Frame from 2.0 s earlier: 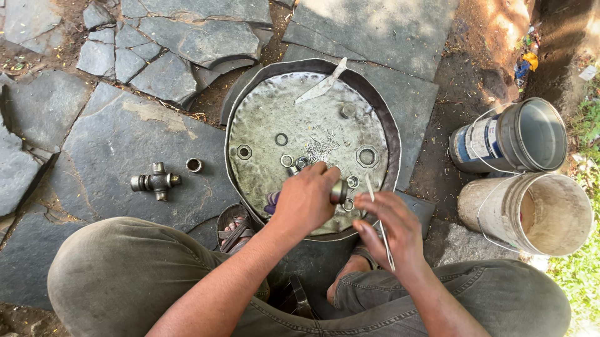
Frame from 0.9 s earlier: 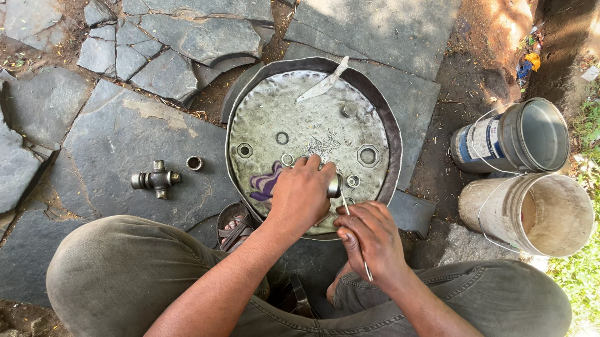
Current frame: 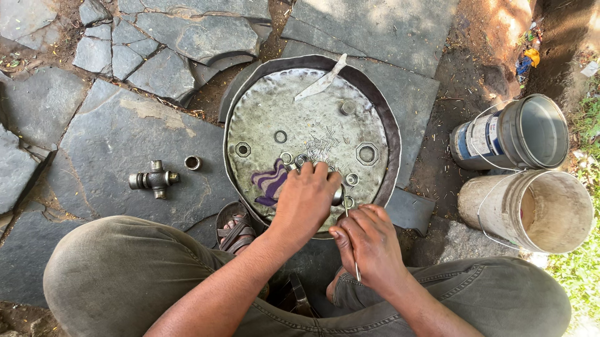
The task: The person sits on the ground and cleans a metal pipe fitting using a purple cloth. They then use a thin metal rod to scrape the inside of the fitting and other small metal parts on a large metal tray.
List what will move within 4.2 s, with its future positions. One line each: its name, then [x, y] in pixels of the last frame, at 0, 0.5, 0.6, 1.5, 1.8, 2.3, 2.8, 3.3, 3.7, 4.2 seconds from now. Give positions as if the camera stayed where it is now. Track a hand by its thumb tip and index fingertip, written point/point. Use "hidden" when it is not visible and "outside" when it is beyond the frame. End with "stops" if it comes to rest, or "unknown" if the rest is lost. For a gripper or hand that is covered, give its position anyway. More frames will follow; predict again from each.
thin metal rod: [352, 236] [352, 239] [354, 233] [351, 234] [351, 236] [357, 236] [358, 235] [360, 238] [358, 241] [368, 230]
left hand: [322, 194]/[329, 181] [321, 193]/[325, 179] [322, 194]/[326, 181] [322, 192]/[327, 179] [320, 192]/[325, 176] [327, 191]/[329, 177] [326, 196]/[329, 180] [322, 196]/[332, 178] [324, 189]/[332, 177] [335, 196]/[338, 182]
right hand: [330, 230]/[339, 230] [329, 235]/[336, 232] [333, 228]/[339, 226] [328, 233]/[337, 228] [328, 234]/[336, 230] [342, 233]/[342, 235] [337, 230]/[340, 233] [340, 231]/[345, 237] [337, 233]/[343, 234] [348, 215]/[351, 213]

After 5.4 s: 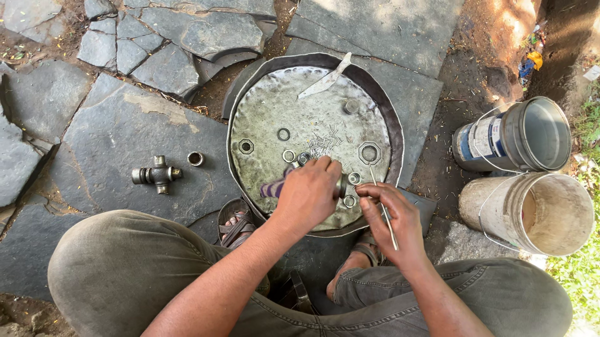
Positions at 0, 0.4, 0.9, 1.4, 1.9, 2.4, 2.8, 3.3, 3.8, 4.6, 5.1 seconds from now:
metal pipe fitting: [339, 186] [344, 196] [337, 189] [332, 180] [334, 179] [333, 183] [335, 189] [337, 199] [341, 198] stops
purple striped cloth: [275, 186] [294, 177] [264, 174] [269, 192] [266, 181] [266, 177] [269, 185] [272, 195] [280, 186] [279, 182] [284, 175]
thin metal rod: [383, 208] [387, 208] [424, 199] [356, 231] [358, 231] [358, 231] [356, 230] [344, 236] [357, 238] [352, 241] [356, 235]
left hand: [331, 193]/[331, 177] [349, 218]/[351, 190] [324, 193]/[329, 180] [321, 190]/[319, 173] [320, 186]/[321, 173] [320, 189]/[323, 176] [321, 192]/[323, 179] [325, 196]/[324, 189] [332, 196]/[333, 186] [331, 193]/[334, 181] [335, 195]/[339, 180]
right hand: [360, 201]/[360, 189] [359, 199]/[351, 211] [419, 183]/[399, 195] [337, 231]/[340, 221] [339, 226]/[342, 219] [337, 225]/[343, 219] [337, 225]/[343, 216] [330, 233]/[338, 225] [339, 234]/[344, 229] [332, 233]/[342, 232] [334, 227]/[346, 226]

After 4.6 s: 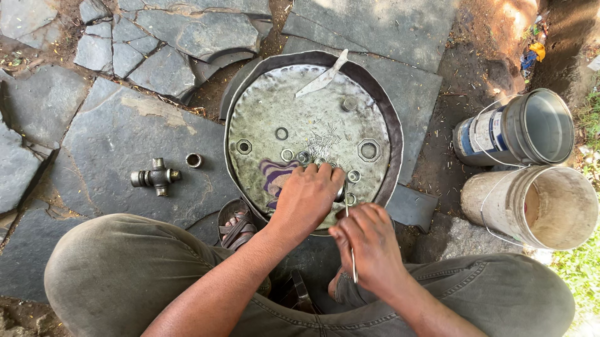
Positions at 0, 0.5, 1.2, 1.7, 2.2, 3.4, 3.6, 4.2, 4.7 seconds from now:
metal pipe fitting: [339, 193] [343, 196] [346, 198] [348, 194] [352, 197] [337, 184] [339, 188] [341, 190] [346, 197]
purple striped cloth: [277, 180] [281, 172] [284, 167] [280, 177] [285, 179] [271, 176] [270, 176] [281, 171] [285, 167]
thin metal rod: [351, 237] [354, 231] [367, 233] [387, 218] [378, 218] [352, 232] [353, 225] [359, 240] [368, 233]
left hand: [329, 189]/[331, 177] [333, 191]/[336, 176] [336, 193]/[346, 178] [339, 193]/[346, 176] [343, 199]/[345, 184] [322, 186]/[323, 176] [324, 187]/[325, 177] [328, 188]/[331, 178] [336, 191]/[341, 177]
right hand: [330, 229]/[340, 228] [331, 224]/[344, 222] [352, 221]/[354, 229] [360, 208]/[360, 193] [349, 213]/[358, 181] [334, 228]/[337, 221] [336, 219]/[340, 211] [342, 229]/[341, 228] [353, 219]/[348, 222]

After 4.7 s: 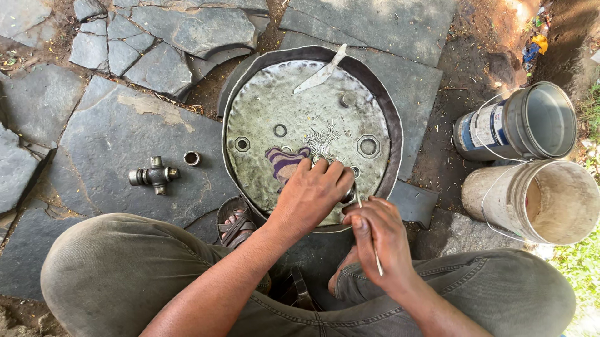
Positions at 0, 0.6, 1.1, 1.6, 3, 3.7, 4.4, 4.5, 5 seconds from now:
metal pipe fitting: [347, 194] [344, 192] [343, 186] [353, 192] [335, 183] [341, 191] [346, 197] [345, 197] [346, 203]
purple striped cloth: [285, 164] [284, 165] [278, 167] [290, 169] [267, 185] [276, 168] [284, 165] [283, 166] [289, 168]
thin metal rod: [368, 230] [357, 243] [360, 245] [383, 212] [364, 231] [357, 234] [364, 239] [364, 236] [360, 246]
left hand: [336, 188]/[342, 174] [334, 187]/[343, 171] [329, 183]/[337, 170] [339, 196]/[346, 179] [320, 188]/[323, 176] [330, 188]/[336, 174] [333, 191]/[341, 177] [333, 192]/[341, 178] [338, 197]/[345, 185]
right hand: [354, 216]/[349, 219] [340, 229]/[341, 231] [337, 225]/[344, 224] [351, 205]/[348, 194] [344, 230]/[344, 212] [339, 224]/[343, 219] [345, 227]/[349, 224] [346, 228]/[350, 224] [343, 233]/[347, 231]

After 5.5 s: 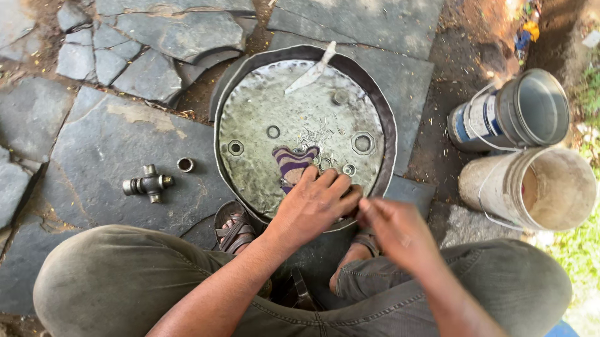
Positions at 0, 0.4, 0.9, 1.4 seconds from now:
metal pipe fitting: [352, 211] [332, 198] [329, 191] [316, 181]
purple striped cloth: [295, 166] [330, 224] [342, 220] [331, 210]
thin metal rod: [386, 227] [388, 202] [400, 186] [379, 188]
left hand: [342, 203]/[352, 190] [344, 216]/[342, 191] [349, 216]/[343, 191] [339, 184]/[326, 177]
right hand: [366, 205]/[363, 215] [379, 179]/[372, 213] [392, 166]/[373, 186] [364, 181]/[365, 179]

